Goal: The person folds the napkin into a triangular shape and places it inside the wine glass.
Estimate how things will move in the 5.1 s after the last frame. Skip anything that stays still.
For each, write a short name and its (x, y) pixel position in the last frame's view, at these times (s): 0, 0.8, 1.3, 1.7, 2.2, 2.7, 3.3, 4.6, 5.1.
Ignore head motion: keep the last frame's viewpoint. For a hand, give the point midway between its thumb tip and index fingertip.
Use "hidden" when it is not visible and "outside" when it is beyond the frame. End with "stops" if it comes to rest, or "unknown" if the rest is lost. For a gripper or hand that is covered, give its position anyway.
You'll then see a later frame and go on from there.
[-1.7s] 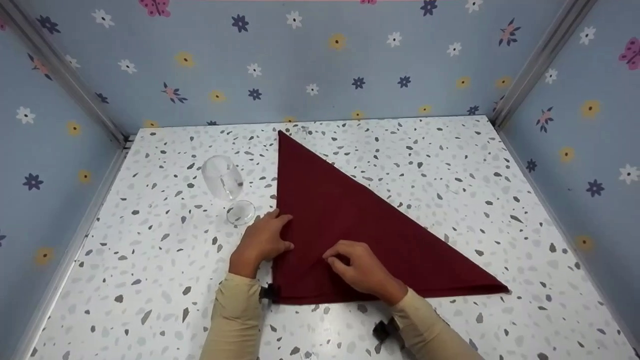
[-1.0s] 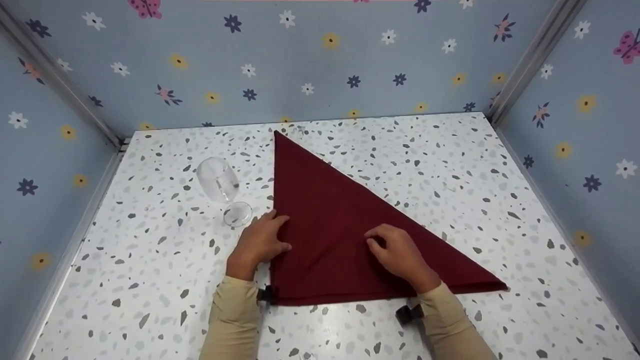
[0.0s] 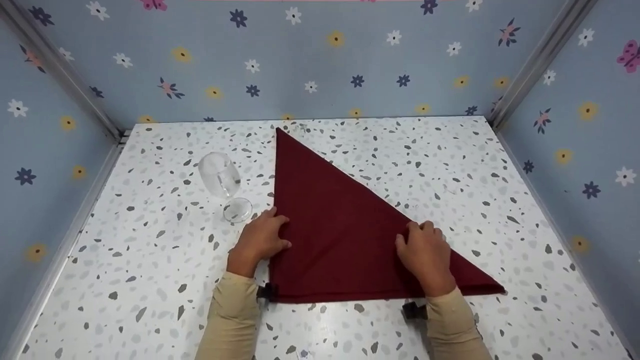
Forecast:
dark red cloth napkin: (350, 231) (352, 225) (354, 222) (354, 221) (355, 220) (359, 215) (359, 214) (360, 207) (363, 203)
left hand: (282, 227) (287, 227) (291, 228) (291, 226) (293, 229) (299, 231) (299, 232) (299, 227) (305, 225)
right hand: (396, 227) (393, 228) (402, 222) (410, 226) (412, 232) (417, 221) (406, 227) (398, 227) (400, 224)

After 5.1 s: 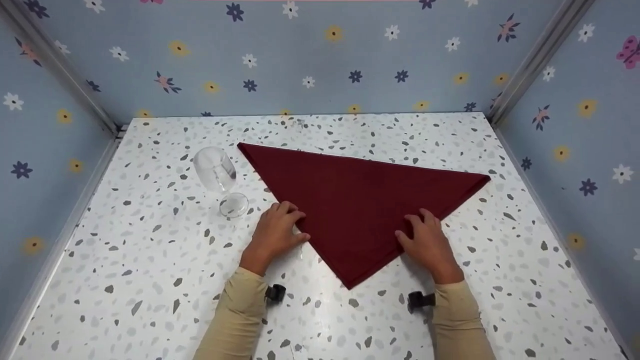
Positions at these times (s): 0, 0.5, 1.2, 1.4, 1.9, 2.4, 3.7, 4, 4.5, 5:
left hand: (301, 221) (305, 221) (312, 231) (315, 234) (321, 240) (320, 237) (330, 227) stops
right hand: (396, 220) (390, 220) (389, 223) (391, 229) (385, 249) (378, 239) (376, 225) (380, 221) (378, 222) (375, 218)

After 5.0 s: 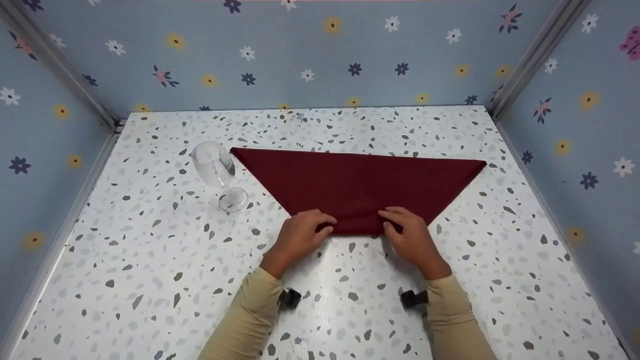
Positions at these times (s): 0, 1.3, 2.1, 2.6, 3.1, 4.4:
right hand: (375, 213) (382, 222) (378, 231) (382, 226) (383, 223) (392, 217)

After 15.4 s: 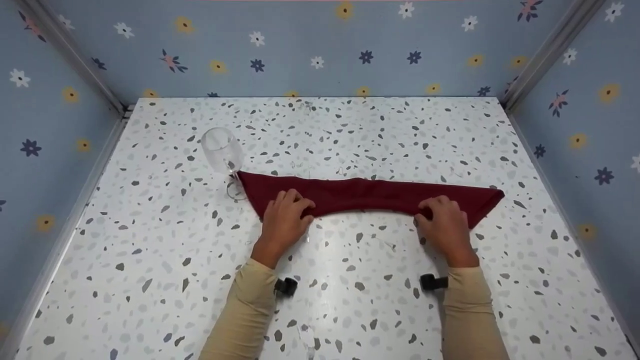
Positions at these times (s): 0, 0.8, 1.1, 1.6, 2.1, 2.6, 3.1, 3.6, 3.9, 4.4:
left hand: (306, 206) (301, 202) (300, 203) (301, 203) (301, 206) (298, 200) (296, 202) (300, 204) (297, 200) (296, 197)

